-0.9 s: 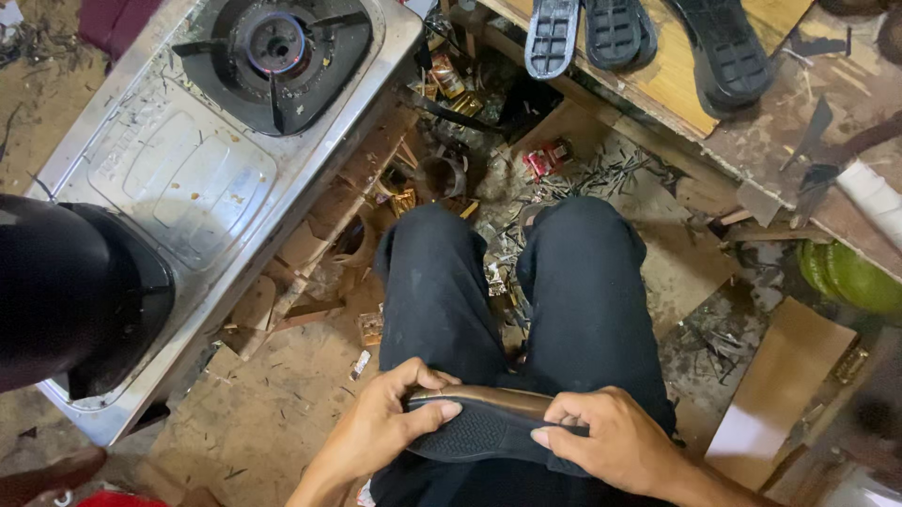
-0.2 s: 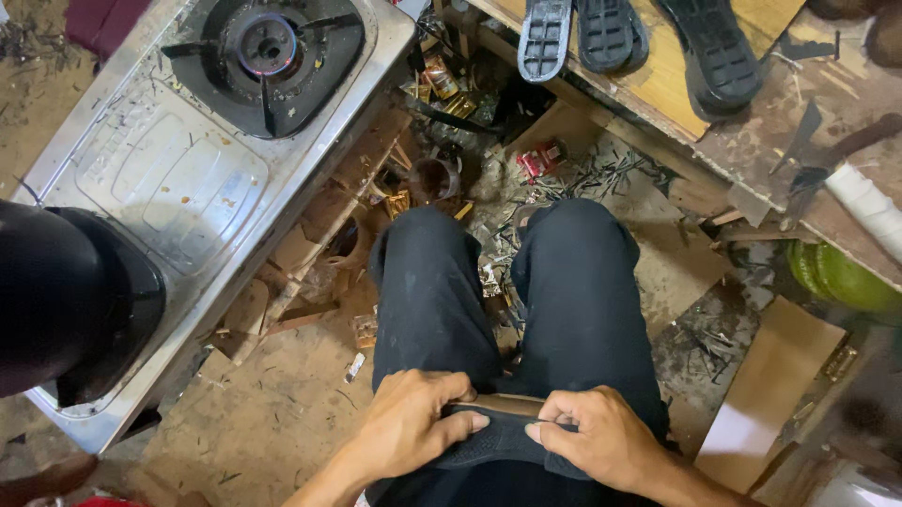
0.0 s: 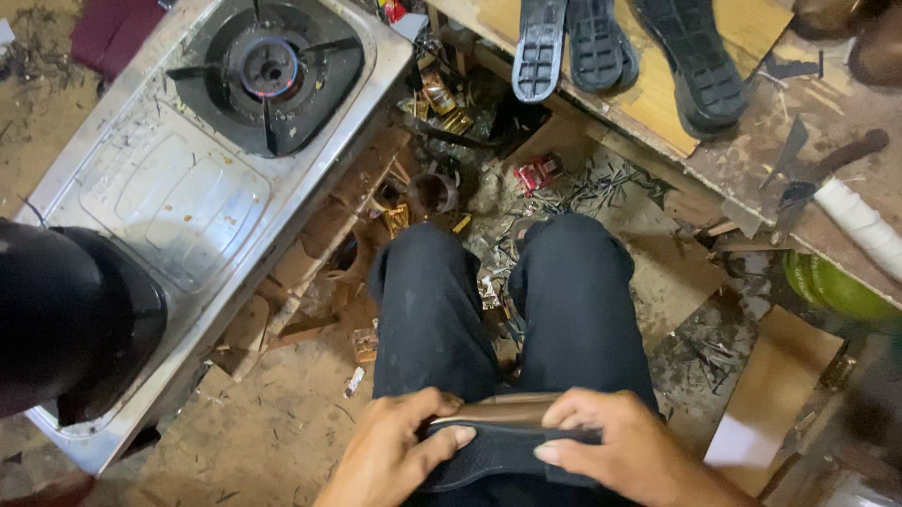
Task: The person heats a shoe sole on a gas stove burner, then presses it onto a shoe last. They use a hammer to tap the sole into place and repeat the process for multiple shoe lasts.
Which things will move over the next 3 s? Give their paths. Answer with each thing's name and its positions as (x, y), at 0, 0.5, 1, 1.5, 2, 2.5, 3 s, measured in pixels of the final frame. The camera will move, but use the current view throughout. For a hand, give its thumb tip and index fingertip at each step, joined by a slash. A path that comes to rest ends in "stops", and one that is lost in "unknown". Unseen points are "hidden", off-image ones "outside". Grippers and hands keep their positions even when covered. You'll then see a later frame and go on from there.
black rubber shoe sole: (500, 455) (515, 347) (507, 291) (504, 250) (510, 272) (523, 363) (524, 422)
shoe last with brown upper: (500, 411) (491, 304) (494, 251) (493, 221) (488, 257) (509, 332) (524, 383)
left hand: (465, 432)/(452, 414) (485, 369)/(479, 338) (495, 248)/(489, 235) (491, 199)/(483, 197) (492, 227)/(500, 185) (528, 315)/(519, 280) (528, 421)/(515, 370)
right hand: (544, 441)/(542, 407) (545, 305)/(541, 276) (523, 267)/(533, 247) (521, 231)/(532, 219) (526, 252)/(535, 242) (543, 339)/(554, 315) (543, 412)/(557, 390)

